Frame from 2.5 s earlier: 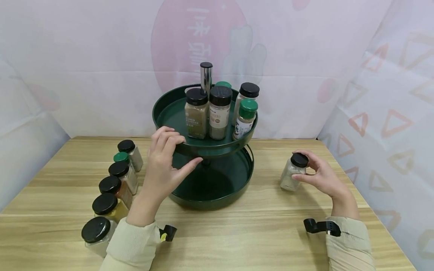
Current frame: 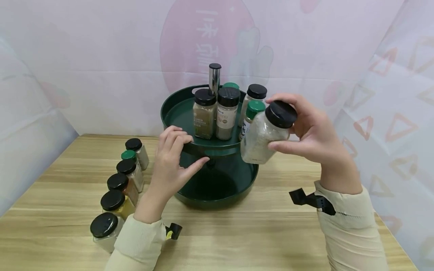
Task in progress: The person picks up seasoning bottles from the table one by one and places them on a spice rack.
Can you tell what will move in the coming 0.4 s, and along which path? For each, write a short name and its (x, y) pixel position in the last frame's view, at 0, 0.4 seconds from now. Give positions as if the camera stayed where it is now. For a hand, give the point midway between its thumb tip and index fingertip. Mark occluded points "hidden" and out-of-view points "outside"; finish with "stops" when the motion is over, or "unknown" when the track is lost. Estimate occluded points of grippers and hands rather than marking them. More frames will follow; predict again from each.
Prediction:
black-lidded jar of coarse white seasoning: (267, 133) (245, 125)
right hand: (262, 125) (241, 116)

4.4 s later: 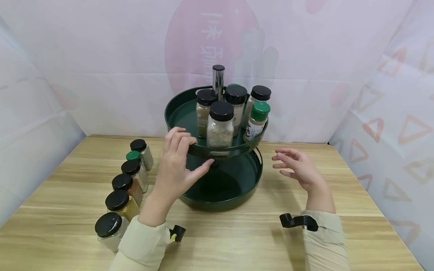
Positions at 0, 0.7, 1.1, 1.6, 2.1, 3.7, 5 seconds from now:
black-lidded jar of pale powder: (113, 231) (113, 231) (113, 231) (113, 231) (113, 231) (115, 234) (134, 228)
left hand: (198, 152) (198, 151) (198, 152) (196, 149) (153, 147) (108, 226) (127, 224)
right hand: (270, 152) (259, 163) (257, 164) stops

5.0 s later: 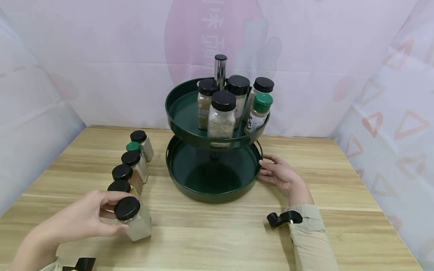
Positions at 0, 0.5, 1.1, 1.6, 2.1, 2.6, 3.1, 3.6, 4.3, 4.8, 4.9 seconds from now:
black-lidded jar of pale powder: (134, 218) (153, 202) (177, 187) (201, 172) (219, 173) (227, 174) (234, 175) stops
left hand: (127, 214) (149, 199) (172, 182) (196, 166) (214, 169) (223, 172) (229, 174) (230, 173) (197, 161) (146, 158) (135, 160)

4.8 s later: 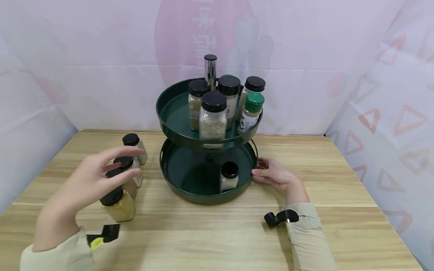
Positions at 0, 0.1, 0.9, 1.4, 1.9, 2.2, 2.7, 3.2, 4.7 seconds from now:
black-lidded jar of yellow powder: (119, 204) (119, 204) (119, 204) (123, 207) (124, 208) (127, 209) (139, 206) (143, 202) (181, 173)
left hand: (138, 161) (127, 165) (96, 192) (108, 197) (122, 205) (124, 206) (136, 206) (140, 205) (177, 176)

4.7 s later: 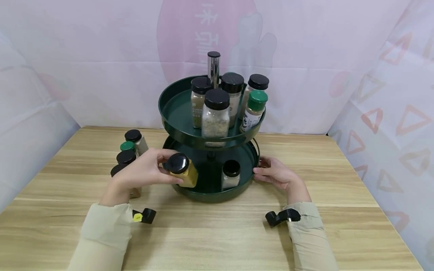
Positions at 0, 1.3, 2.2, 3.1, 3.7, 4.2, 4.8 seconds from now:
black-lidded jar of yellow powder: (182, 170) (211, 177) stops
black-lidded jar of red-brown powder: (119, 172) (119, 172) (119, 172) (119, 172) (119, 172) (119, 172) (133, 183)
left hand: (178, 174) (208, 181) (210, 181) (128, 157) (105, 166) (110, 176) (119, 181)

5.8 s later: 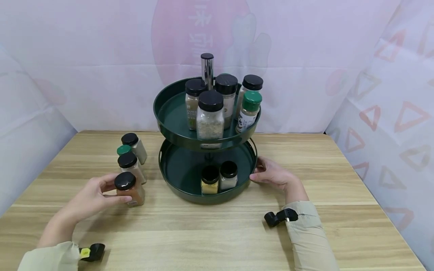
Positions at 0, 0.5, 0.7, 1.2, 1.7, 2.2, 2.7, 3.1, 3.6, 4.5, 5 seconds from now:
black-lidded jar of red-brown powder: (130, 189) (133, 185) (135, 183) (142, 173) (162, 165) (177, 167) (186, 174) (188, 176) (190, 177) stops
left hand: (126, 188) (130, 185) (132, 183) (138, 174) (160, 167) (173, 168) (182, 176) (185, 179) (187, 179) (189, 178) (159, 165)

